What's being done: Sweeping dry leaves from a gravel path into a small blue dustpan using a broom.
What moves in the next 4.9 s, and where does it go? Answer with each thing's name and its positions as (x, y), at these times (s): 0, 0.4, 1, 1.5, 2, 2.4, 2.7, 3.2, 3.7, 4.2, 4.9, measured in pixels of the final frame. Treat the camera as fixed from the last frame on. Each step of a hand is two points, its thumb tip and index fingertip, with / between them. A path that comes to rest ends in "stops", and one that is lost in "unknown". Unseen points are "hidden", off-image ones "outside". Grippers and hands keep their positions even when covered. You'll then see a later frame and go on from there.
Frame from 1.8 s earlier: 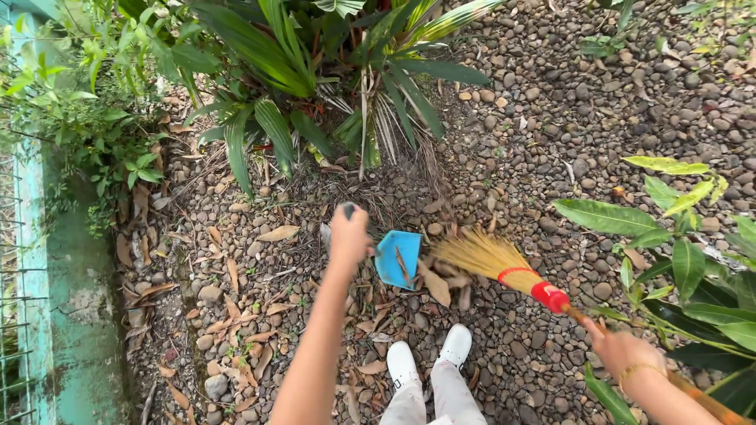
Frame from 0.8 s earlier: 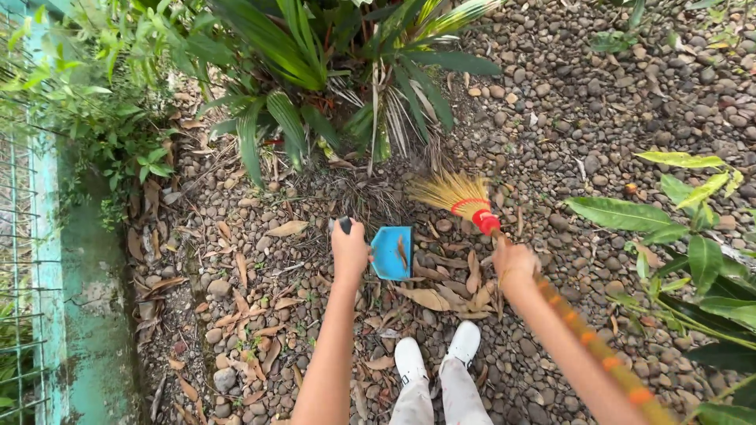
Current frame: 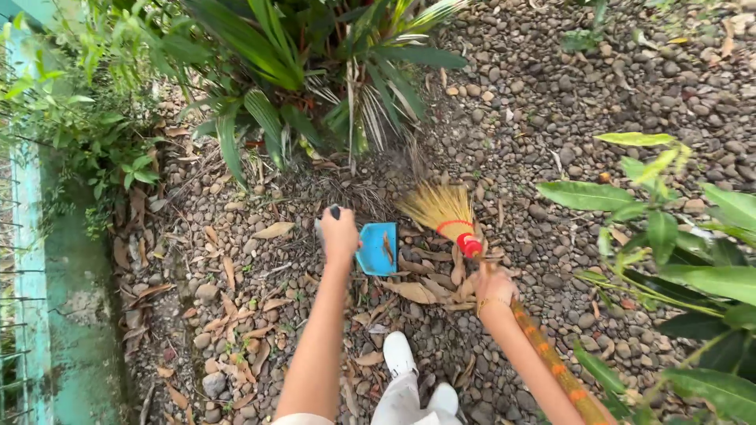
straw broom with red collar and orange handle: (470, 246) (512, 318) (525, 244) (480, 221) (526, 247) (464, 232) (484, 300) (515, 275) (488, 242) (557, 325) (493, 229)
blue dustpan with long black handle: (377, 248) (397, 266) (398, 267) (389, 257) (378, 258) (350, 266) (308, 262) (295, 255) (329, 259) (344, 254) (364, 254)
pile of dry brown leaves: (437, 276) (439, 288) (448, 279) (448, 279) (448, 279) (448, 279) (437, 289) (436, 296) stops
left hand: (347, 208)/(347, 213) (358, 235)/(356, 231) (373, 242)/(368, 241) (372, 243)/(365, 240) (361, 242)/(356, 241) (296, 253)/(294, 252) (244, 255)/(240, 253) (267, 254)/(261, 253) (304, 266)/(300, 264) (331, 250)/(326, 248) (358, 240)/(355, 240)
right hand: (487, 281)/(485, 259) (543, 361)/(535, 337) (555, 269)/(560, 275) (498, 251)/(497, 240) (575, 272)/(556, 257) (500, 264)/(493, 246) (533, 339)/(507, 305) (574, 318)/(544, 288) (498, 265)/(507, 260) (586, 358)/(587, 353) (515, 265)/(514, 251)

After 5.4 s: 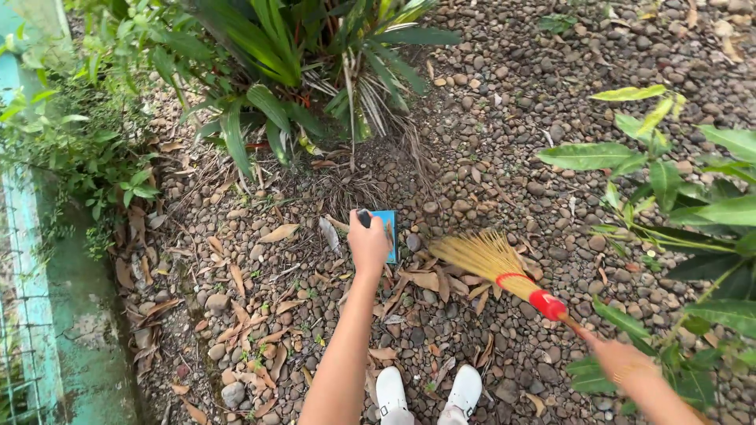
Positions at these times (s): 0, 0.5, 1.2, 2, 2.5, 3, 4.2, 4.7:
straw broom with red collar and orange handle: (547, 305) (568, 217) (577, 265) (540, 236) (560, 303) (569, 253) (608, 297) (610, 347)
blue dustpan with long black handle: (386, 234) (388, 225) (397, 220) (402, 229) (393, 233) (398, 239) (386, 269) (396, 285)
pile of dry brown leaves: (456, 277) (466, 269) (466, 269) (466, 269) (474, 279) stops
left hand: (374, 219)/(371, 220) (391, 214)/(384, 216) (397, 216)/(391, 219) (395, 221)/(391, 223) (406, 214)/(402, 217) (394, 229)/(391, 233) (345, 231)/(341, 231) (379, 241)/(372, 241)
right hand: (613, 353)/(577, 323) (609, 266)/(594, 241) (626, 299)/(611, 281) (569, 268)/(566, 258) (623, 362)/(593, 325) (602, 301)/(583, 266) (653, 349)/(635, 323) (647, 387)/(647, 381)

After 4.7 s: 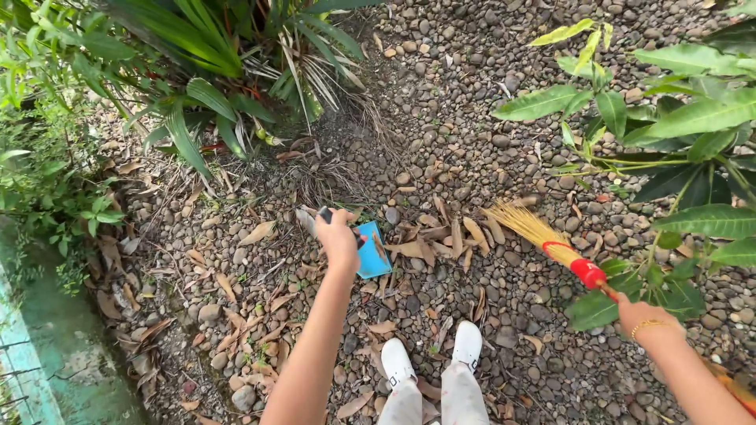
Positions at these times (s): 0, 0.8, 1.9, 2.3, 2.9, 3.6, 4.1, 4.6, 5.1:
straw broom with red collar and orange handle: (588, 273) (566, 276) (541, 237) (508, 270) (560, 289) (531, 305) (535, 247) (504, 251) (489, 289)
blue dustpan with long black handle: (370, 250) (427, 229) (409, 232) (409, 234) (411, 236) (409, 227) (404, 226) (399, 225) (404, 231)
pile of dry brown leaves: (446, 236) (458, 236) (448, 239) (439, 244) (447, 257) (436, 259) (433, 246) (433, 246) (434, 253)
left hand: (345, 211)/(338, 212) (407, 205)/(398, 209) (371, 189)/(377, 200) (369, 200)/(380, 207) (373, 194)/(383, 204) (379, 196)/(388, 208) (378, 190)/(387, 201) (370, 198)/(379, 208) (366, 199)/(375, 205)
right hand: (625, 302)/(625, 297) (625, 325)/(603, 297) (583, 282)/(574, 262) (555, 314)/(541, 291) (626, 365)/(612, 325) (585, 374)/(571, 340) (580, 311)/(581, 281) (514, 312)/(520, 285) (510, 342)/(511, 326)

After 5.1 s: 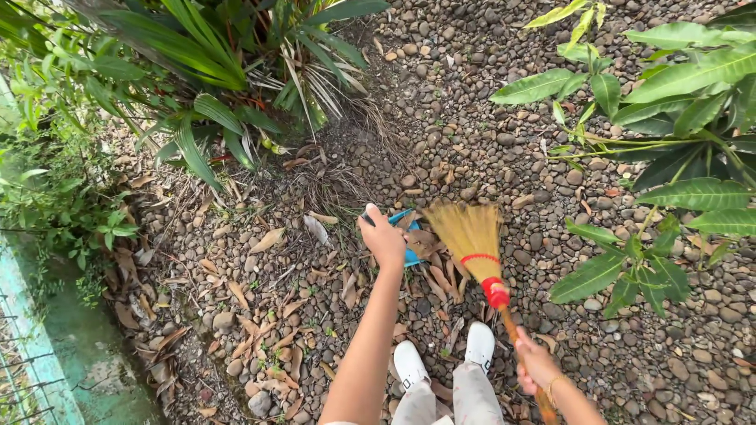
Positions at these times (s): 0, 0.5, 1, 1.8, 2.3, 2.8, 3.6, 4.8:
straw broom with red collar and orange handle: (496, 292) (500, 318) (575, 312) (536, 321) (575, 265) (528, 310) (491, 327) (518, 320)
blue dustpan with long black handle: (408, 237) (404, 246) (405, 245) (411, 248) (417, 251) (407, 251) (402, 256) (385, 246)
pile of dry brown leaves: (438, 259) (436, 265) (445, 264) (445, 264) (445, 264) (445, 264) (433, 277) (441, 268)
left hand: (369, 207)/(378, 213) (361, 211)/(365, 219) (364, 204)/(367, 212) (372, 205)/(376, 213) (382, 200)/(385, 209) (390, 198)/(390, 205) (381, 205)/(384, 213) (384, 193)/(384, 202)
right hand: (519, 344)/(520, 328) (520, 405)/(526, 371) (585, 361)/(579, 357) (559, 399)/(558, 375) (587, 309)/(582, 307) (563, 375)/(553, 359) (525, 396)/(521, 380) (551, 395)/(546, 376)

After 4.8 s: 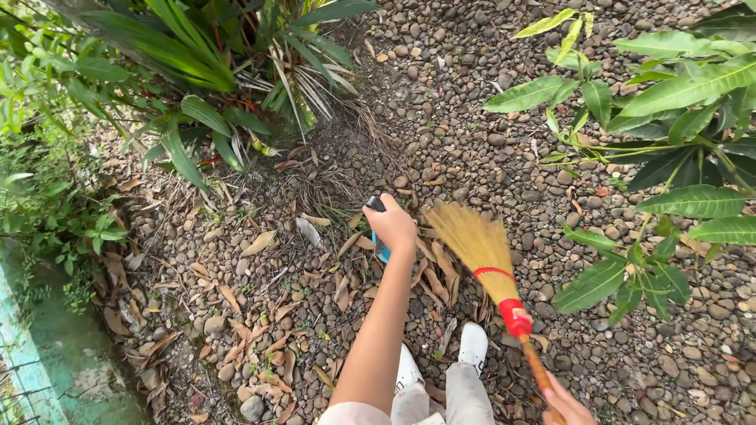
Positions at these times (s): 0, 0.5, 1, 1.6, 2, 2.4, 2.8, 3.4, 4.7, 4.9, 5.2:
straw broom with red collar and orange handle: (515, 318) (516, 318) (486, 332) (533, 308) (518, 293) (440, 295) (377, 317) (508, 291) (542, 318) (566, 324) (565, 336)
blue dustpan with long black handle: (383, 244) (384, 246) (387, 247) (391, 243) (343, 247) (239, 283) (204, 288) (295, 272) (339, 266) (357, 274) (371, 276)
pile of dry brown leaves: (438, 266) (438, 266) (419, 273) (424, 267) (424, 267) (399, 268) (443, 265) stops
left hand: (381, 192)/(382, 200) (397, 201)/(389, 205) (352, 220)/(347, 222) (259, 284)/(250, 285) (155, 356)/(146, 349) (74, 422)/(57, 420) outside (108, 400)/(97, 397) (218, 316)/(205, 313) (270, 290)/(257, 289) (296, 268)/(287, 268)
right hand: (549, 392)/(544, 373) (522, 397)/(536, 362) (517, 418)/(513, 383) (549, 405)/(555, 368) (540, 391)/(543, 349) (480, 374)/(479, 333) (427, 368)/(415, 333) (551, 369)/(546, 331) (572, 409)/(570, 375) (580, 401)/(578, 372) (570, 390)/(568, 376)

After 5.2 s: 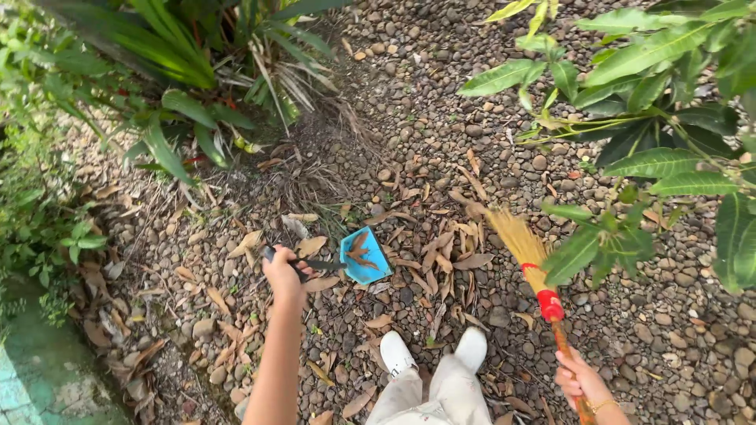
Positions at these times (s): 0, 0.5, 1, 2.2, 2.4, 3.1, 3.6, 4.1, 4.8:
straw broom with red collar and orange handle: (549, 305) (543, 306) (519, 294) (438, 318) (458, 330) (456, 370) (456, 343) (472, 295) (435, 340)
blue dustpan with long black handle: (364, 256) (372, 263) (374, 271) (376, 279) (378, 281) (368, 274) (362, 271) (355, 271) (354, 273)
pile of dry brown leaves: (437, 251) (437, 251) (437, 251) (430, 268) (417, 270) (419, 268) (404, 269) (401, 269) (381, 272)
left hand: (290, 252)/(282, 253) (294, 224)/(289, 225) (306, 237)/(303, 239) (327, 229)/(321, 229) (338, 228)/(331, 229) (308, 231)/(303, 234) (306, 232)/(303, 234) (306, 232)/(305, 236) (312, 234)/(309, 237)
right hand: (557, 354)/(555, 342) (546, 359)/(554, 329) (527, 350)/(531, 319) (438, 391)/(447, 351) (454, 411)/(467, 370) outside/(464, 407) outside/(470, 388) (476, 354)/(482, 322) outside/(460, 382)

